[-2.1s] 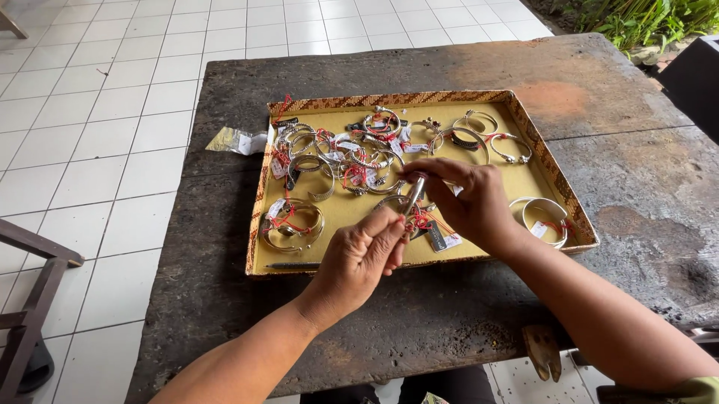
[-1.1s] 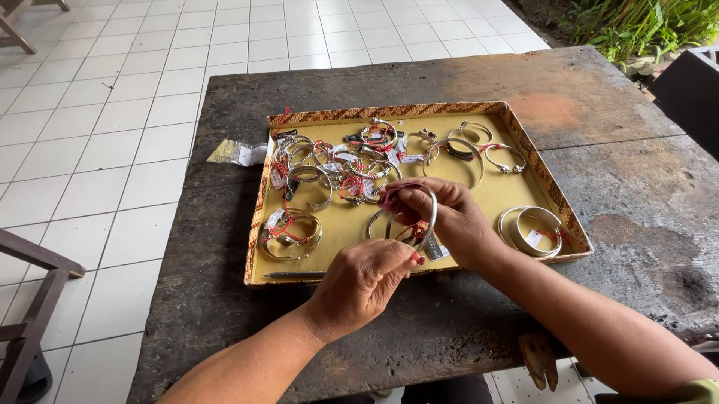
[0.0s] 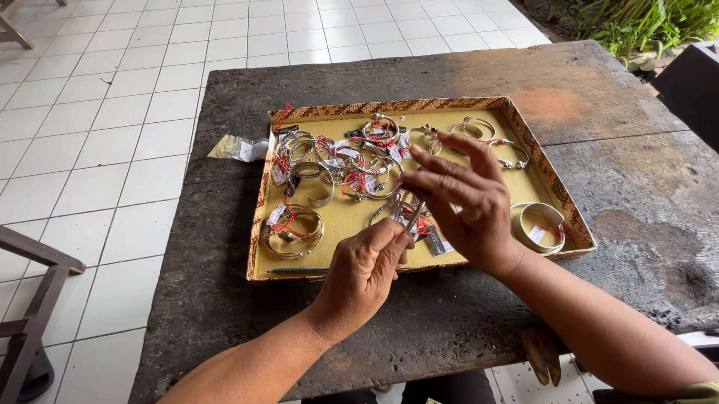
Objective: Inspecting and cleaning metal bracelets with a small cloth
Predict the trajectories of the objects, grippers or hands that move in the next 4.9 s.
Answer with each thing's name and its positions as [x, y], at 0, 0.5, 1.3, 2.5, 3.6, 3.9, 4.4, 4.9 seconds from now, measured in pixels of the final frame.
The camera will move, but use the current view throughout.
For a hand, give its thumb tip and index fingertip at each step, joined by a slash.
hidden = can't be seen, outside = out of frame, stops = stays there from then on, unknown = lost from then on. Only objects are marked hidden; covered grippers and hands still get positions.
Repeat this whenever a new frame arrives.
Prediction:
smooth silver bangle with tag: [407, 210] [432, 217] [416, 206] [370, 227] [414, 202] [410, 222] [422, 198] [406, 206]
small maroon polishing cloth: hidden [395, 205] [417, 185] [382, 271] [430, 190] [425, 188] [417, 184] [411, 194]
left hand: [404, 237]/[410, 253] [421, 263]/[422, 262] [400, 242]/[398, 260] [347, 192]/[380, 169] [396, 217]/[410, 231] [399, 222]/[409, 239] [409, 229]/[419, 250] [394, 221]/[404, 240]
right hand: [412, 182]/[402, 174] [408, 192]/[393, 212] [425, 180]/[411, 168] [375, 271]/[377, 266] [427, 174]/[427, 169] [407, 210]/[397, 196] [412, 174]/[402, 174] [419, 181]/[414, 177]

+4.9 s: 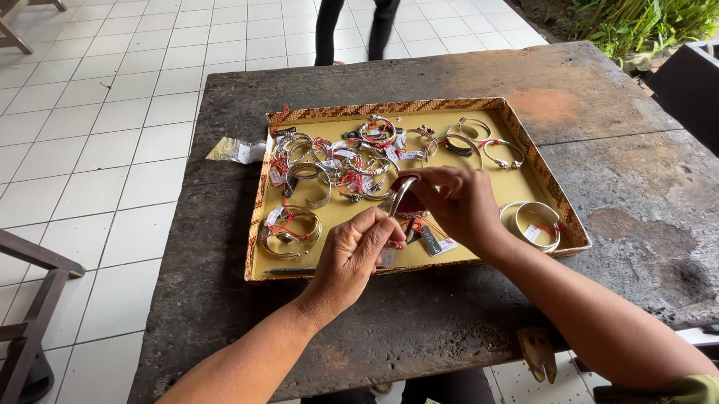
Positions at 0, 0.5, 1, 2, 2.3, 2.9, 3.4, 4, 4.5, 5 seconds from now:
smooth silver bangle with tag: [402, 205] [411, 205] [404, 216] [383, 223] [378, 214] [376, 210] [384, 217] [397, 233] stops
small maroon polishing cloth: [408, 194] [411, 192] [408, 204] [402, 231] [390, 234] [415, 214] [412, 202] hidden hidden [400, 202]
left hand: [390, 220]/[401, 240] [401, 223]/[406, 242] [395, 225]/[403, 245] [387, 197]/[379, 157] [375, 183]/[376, 146] [332, 170]/[374, 160] [348, 174]/[406, 177] [389, 193]/[427, 196] [394, 196]/[424, 194] [392, 201]/[415, 185]
right hand: [415, 181]/[411, 177] [407, 187]/[397, 183] [409, 188]/[396, 181] [389, 226]/[387, 237] [376, 225]/[376, 233] [406, 211]/[401, 225] [402, 192]/[393, 183] [398, 196]/[403, 206] [397, 195]/[408, 206] [404, 194]/[416, 191]

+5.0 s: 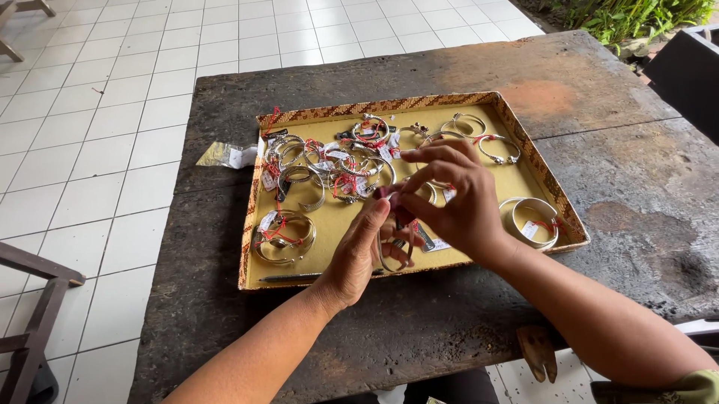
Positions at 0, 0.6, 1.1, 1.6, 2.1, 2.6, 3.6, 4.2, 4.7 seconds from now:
smooth silver bangle with tag: [393, 233] [378, 218] [385, 224] [384, 218] [387, 225] [397, 221] [384, 228] [377, 225] [383, 226]
small maroon polishing cloth: [393, 204] [420, 161] [400, 210] [397, 222] [397, 211] [376, 227] [385, 205] [417, 198] [398, 201]
left hand: [384, 204]/[409, 185] [354, 195]/[380, 174] [375, 210]/[398, 191] [397, 229]/[387, 179] [393, 222]/[397, 185] [414, 251]/[397, 179] [366, 190]/[402, 200] [359, 197]/[387, 195] [368, 200]/[391, 196]
right hand: [397, 197]/[409, 193] [424, 159]/[434, 160] [399, 200]/[406, 196] [384, 220]/[396, 214] [396, 198]/[414, 193] [367, 223]/[388, 226] [391, 202]/[394, 190] [402, 193]/[395, 184] [393, 192]/[391, 190]

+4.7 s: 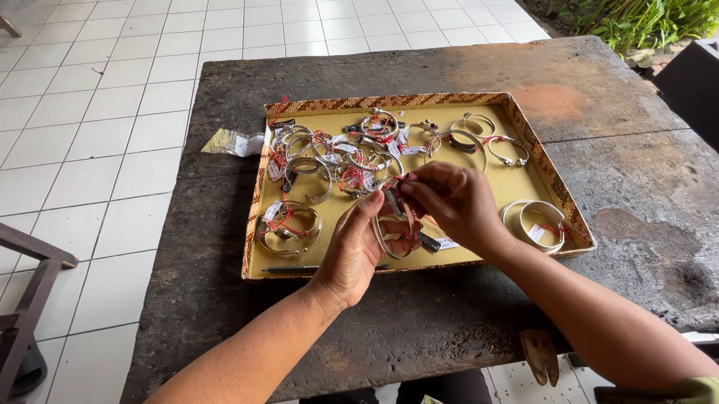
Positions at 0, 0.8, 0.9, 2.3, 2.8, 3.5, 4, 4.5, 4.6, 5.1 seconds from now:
smooth silver bangle with tag: [393, 221] [401, 208] [417, 202] [429, 199] [421, 201] [432, 209] [414, 204] [427, 198] [427, 193] [414, 202]
small maroon polishing cloth: [409, 198] [444, 209] [452, 192] [465, 173] [423, 180] [417, 181] [412, 182] [407, 183] [416, 173] [405, 180]
left hand: [380, 194]/[402, 192] [382, 194]/[393, 202] [390, 200]/[405, 215] [411, 219]/[418, 242] [410, 219]/[420, 242] [429, 247]/[432, 255] [408, 215]/[419, 238] [418, 231]/[433, 243] [416, 224]/[430, 247] [407, 223]/[421, 245]
right hand: [405, 188]/[402, 186] [429, 199]/[431, 207] [439, 182]/[441, 187] [445, 161]/[452, 155] [430, 180]/[416, 157] [417, 182]/[405, 174] [421, 187]/[408, 167] [412, 183]/[394, 182] [427, 172]/[408, 166] [417, 180]/[399, 169]

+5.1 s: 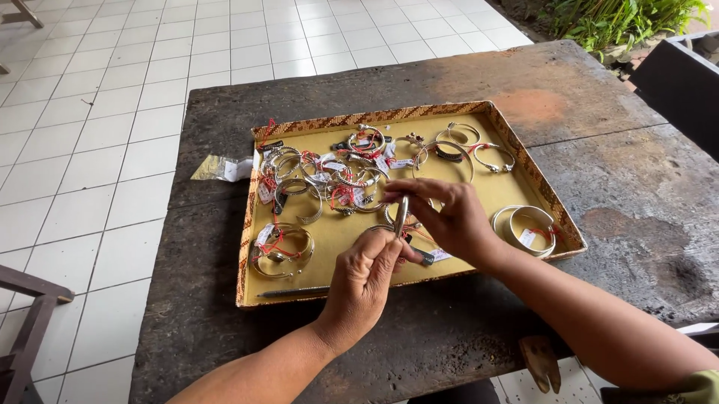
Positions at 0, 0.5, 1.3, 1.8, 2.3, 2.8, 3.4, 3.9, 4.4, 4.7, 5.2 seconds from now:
smooth silver bangle with tag: [401, 220] [404, 221] [408, 221] [412, 218] [404, 220] [408, 210] [411, 226] [420, 220] [425, 226] [410, 231] [389, 219]
small maroon polishing cloth: [392, 198] hidden hidden [400, 191] [400, 189] [401, 187] [394, 207] [396, 200] [392, 210] [385, 219] [397, 212]
left hand: [395, 242]/[412, 262] [388, 235]/[404, 247] [404, 238]/[417, 249] [404, 249]/[413, 263] [401, 240]/[410, 259] [399, 235]/[413, 255] [408, 249]/[417, 272] [399, 241]/[405, 217] [432, 264]/[432, 243] [419, 259]/[419, 241] [400, 229]/[404, 224]
right hand: [403, 196]/[385, 187] [399, 243]/[371, 215] [412, 190]/[392, 184] [400, 191]/[390, 185] [401, 203]/[390, 190] [408, 190]/[393, 182] [395, 209]/[382, 204] [395, 205]/[390, 203] [386, 211]/[393, 218] [376, 225]/[381, 233] [385, 215]/[378, 212]

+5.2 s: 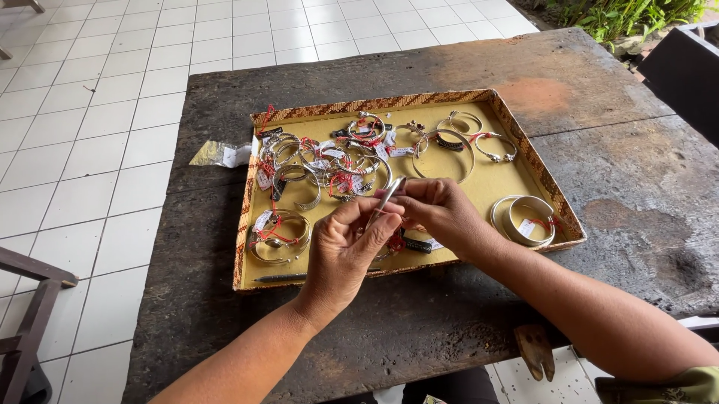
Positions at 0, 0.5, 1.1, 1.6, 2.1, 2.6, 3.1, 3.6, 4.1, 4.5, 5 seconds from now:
smooth silver bangle with tag: [386, 206] [389, 194] [372, 181] [370, 178] [374, 185] [374, 188] [383, 192] [388, 205] [389, 197] [385, 200] hidden
small maroon polishing cloth: [395, 201] [401, 189] [396, 202] [400, 198] [395, 207] [403, 194] [409, 182] [404, 188] [386, 187] [420, 159] hidden
left hand: [398, 216]/[402, 212] [380, 212]/[386, 202] [364, 192]/[370, 186] [373, 193]/[377, 176] [374, 195]/[380, 182] [374, 202]/[375, 191] [374, 206]/[378, 191] [393, 214]/[393, 213] [395, 222]/[398, 220] [385, 218]/[392, 203] [376, 212]/[387, 228]
right hand: [383, 203]/[376, 200] [394, 187]/[387, 191] [395, 207]/[388, 195] [392, 205]/[389, 192] [384, 223]/[379, 211] [383, 220]/[370, 217] [408, 177]/[403, 178] [395, 190]/[382, 161] [392, 191]/[367, 162] [420, 164]/[412, 151] [399, 219]/[357, 209]

